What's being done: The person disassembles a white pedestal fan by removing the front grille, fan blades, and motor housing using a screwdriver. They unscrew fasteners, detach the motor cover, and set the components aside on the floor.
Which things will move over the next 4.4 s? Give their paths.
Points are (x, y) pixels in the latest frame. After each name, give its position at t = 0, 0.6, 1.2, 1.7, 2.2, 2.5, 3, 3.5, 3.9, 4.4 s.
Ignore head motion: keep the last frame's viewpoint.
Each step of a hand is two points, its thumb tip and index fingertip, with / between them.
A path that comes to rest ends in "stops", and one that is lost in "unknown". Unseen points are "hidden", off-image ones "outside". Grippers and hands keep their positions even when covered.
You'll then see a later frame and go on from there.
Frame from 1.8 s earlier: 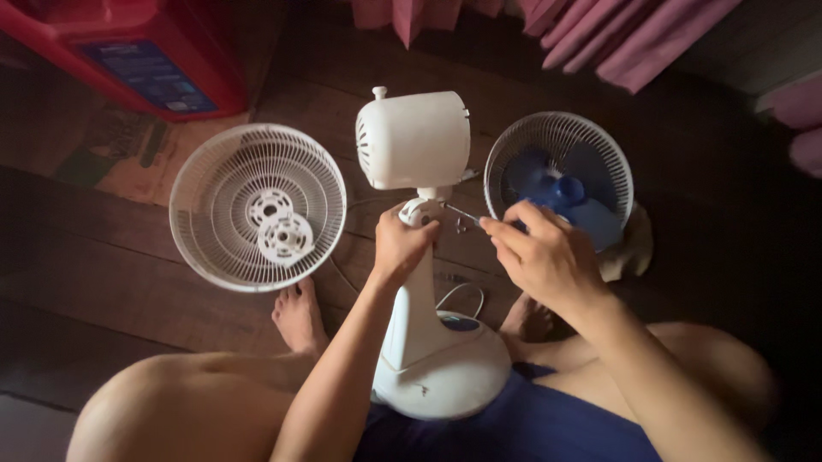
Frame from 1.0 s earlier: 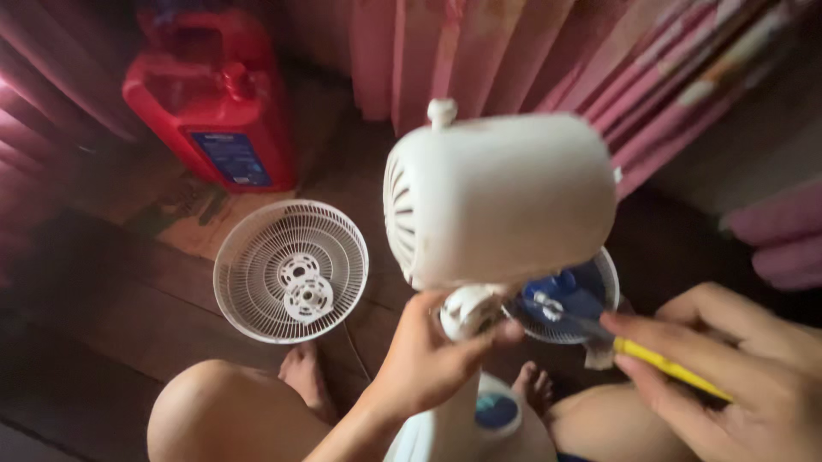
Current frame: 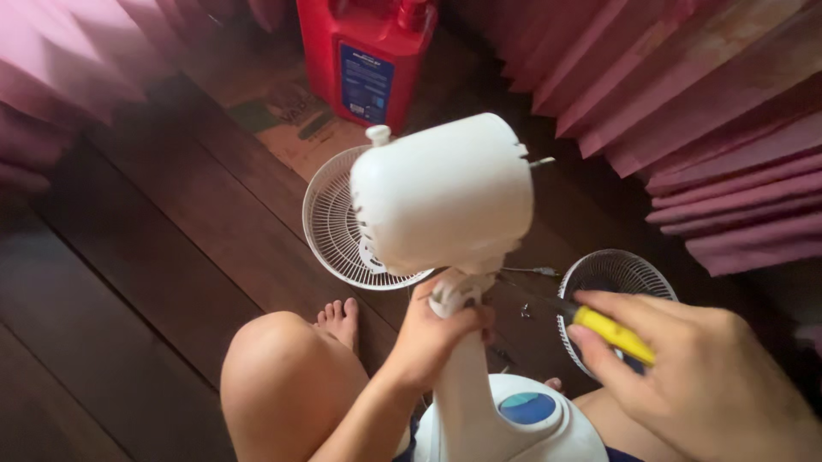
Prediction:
white fan body with motor housing: (443, 203) (448, 213) (435, 200) (448, 201) (455, 206) stops
yellow-handled screwdriver: (583, 316) (596, 320) (591, 300) (585, 307) (592, 313) (595, 314) (604, 306) (591, 318) (484, 390) (463, 437)
left hand: (490, 316)/(489, 289) (492, 325)/(495, 304) (492, 304)/(490, 290) (495, 309)/(492, 289) (501, 312)/(500, 289) (503, 313)/(500, 294) (501, 315)/(502, 291) (502, 316)/(504, 295) (501, 319)/(504, 296) (499, 312)/(499, 289)
right hand: (581, 333)/(587, 294) (604, 342)/(611, 288) (585, 332)/(596, 299) (598, 319)/(626, 305) (605, 354)/(612, 317) (604, 337)/(626, 302) (621, 343)/(669, 313) (662, 367)/(752, 355) (564, 362)/(592, 323) (474, 396)/(491, 386)

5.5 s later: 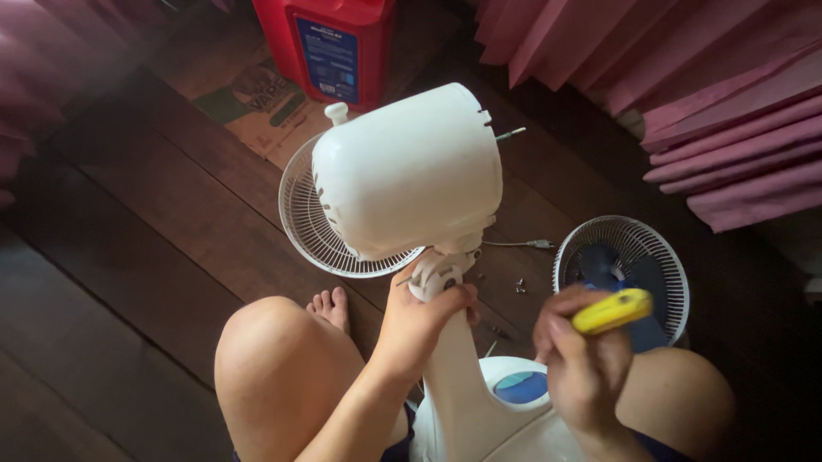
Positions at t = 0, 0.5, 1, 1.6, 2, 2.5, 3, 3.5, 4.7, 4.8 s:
white fan body with motor housing: (410, 181) (410, 183) (372, 207) (388, 208) (395, 196) (410, 194) (417, 194) stops
yellow-handled screwdriver: (588, 320) (537, 282) (573, 307) (511, 373) (561, 319) (548, 293) (520, 315) (506, 348) (609, 238) (595, 245)
left hand: (469, 293)/(463, 278) (468, 300)/(472, 268) (464, 335)/(456, 295) (480, 339)/(477, 303) (475, 326)/(476, 288) (478, 325)/(472, 284) (478, 323)/(479, 288) (480, 323)/(482, 289) (477, 319)/(473, 276) (474, 315)/(470, 272)
right hand: (551, 323)/(554, 316) (487, 264)/(493, 255) (520, 299)/(520, 282) (484, 340)/(493, 287) (509, 303)/(523, 293) (507, 285)/(512, 272) (492, 288)/(508, 273) (490, 303)/(501, 286) (545, 229)/(541, 213) (532, 231)/(533, 219)

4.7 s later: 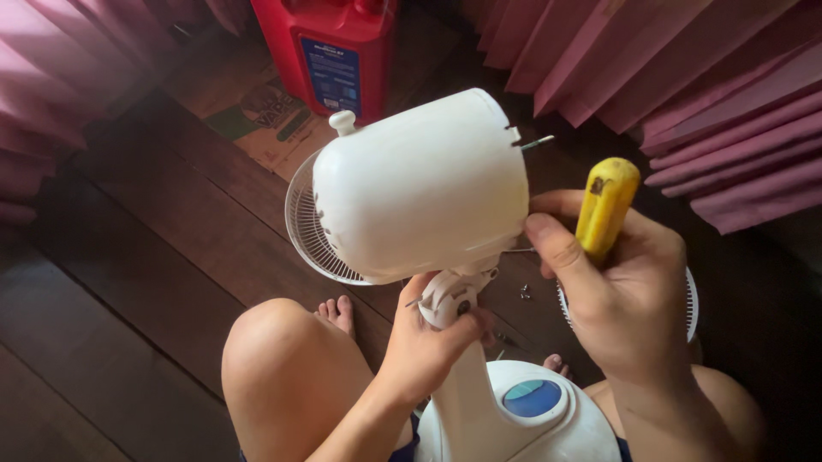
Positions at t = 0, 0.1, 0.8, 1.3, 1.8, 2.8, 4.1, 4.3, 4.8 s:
yellow-handled screwdriver: (597, 231) (582, 238) (581, 208) (604, 231) (548, 286) (524, 330) (528, 298) (534, 289) (580, 274)
right hand: (535, 224)/(531, 209) (521, 226)/(522, 215) (526, 207)/(518, 206) (544, 220)/(549, 205) (501, 271)/(506, 261) (493, 291)/(507, 279) (493, 284)/(503, 263) (491, 277)/(501, 266) (569, 284)/(569, 255)

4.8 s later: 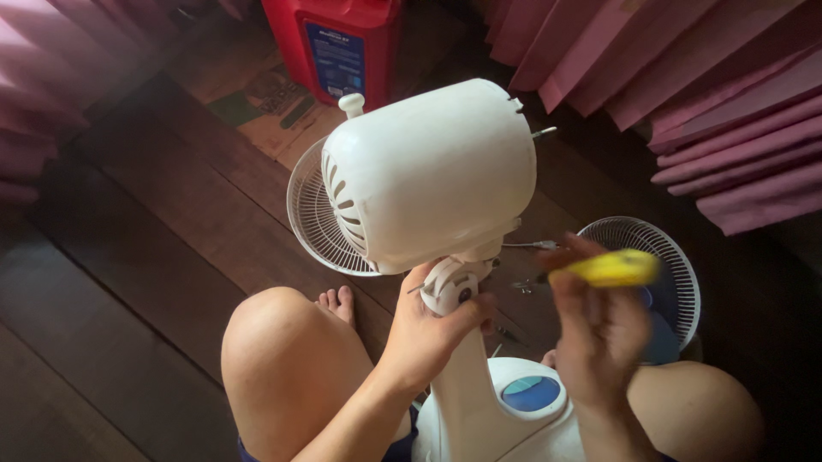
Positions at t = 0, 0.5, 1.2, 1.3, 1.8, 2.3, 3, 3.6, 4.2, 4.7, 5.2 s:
yellow-handled screwdriver: (584, 271) (621, 309) (587, 300) (594, 297) (580, 288) (549, 269) (584, 273) (604, 277) (604, 284) (599, 296) (590, 292)
left hand: (487, 305)/(481, 268) (484, 300)/(481, 260) (487, 303)/(483, 268) (487, 303)/(483, 270) (484, 295)/(476, 263) (478, 287)/(466, 259) (486, 290)/(476, 254) (497, 294)/(486, 260) (500, 288)/(489, 259) (496, 294)/(484, 269) (490, 294)/(476, 265)
right hand: (574, 280)/(573, 251) (653, 320)/(681, 295) (591, 307)/(678, 305) (587, 299)/(744, 330) (656, 329)/(753, 325) (600, 276)/(652, 246) (654, 298)/(688, 293) (672, 314)/(719, 297) (678, 329)/(731, 310) (613, 348)/(646, 313) (590, 319)/(616, 297)

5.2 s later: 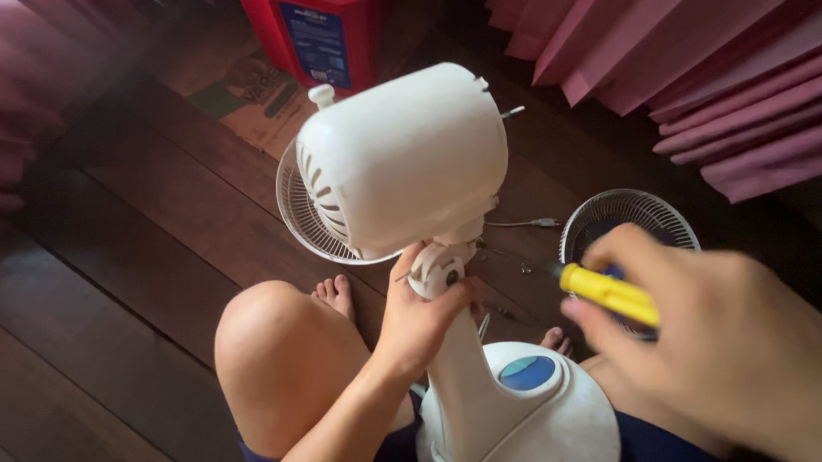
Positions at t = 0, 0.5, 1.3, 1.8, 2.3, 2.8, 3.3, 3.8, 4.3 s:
white fan body with motor housing: (403, 168) (387, 163) (384, 160) (383, 160) (382, 161) (382, 161) (380, 163) (391, 164) (394, 164)
yellow-handled screwdriver: (574, 278) (565, 263) (564, 272) (557, 265) (538, 262) (536, 260) (528, 262) (521, 257) (566, 259)
right hand: (574, 307)/(601, 282) (576, 287)/(583, 259) (571, 298)/(609, 303) (554, 292)/(579, 271) (573, 287)/(586, 247) (574, 291)/(580, 255) (576, 288)/(578, 257) (574, 308)/(590, 281) (557, 290)/(597, 258)

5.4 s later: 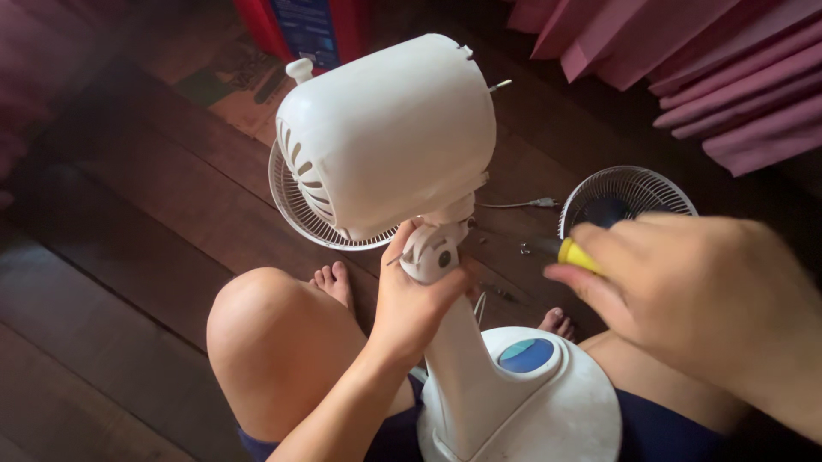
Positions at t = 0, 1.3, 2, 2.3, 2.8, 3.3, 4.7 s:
yellow-handled screwdriver: (570, 253) (532, 251) (563, 255) (561, 270) (573, 244) (576, 250) (570, 263)
right hand: (572, 268)/(587, 242) (572, 278)/(571, 226) (564, 267)/(572, 238) (569, 311)/(573, 263) (574, 269)/(584, 227) (576, 273)/(594, 260) (589, 277)/(598, 261)

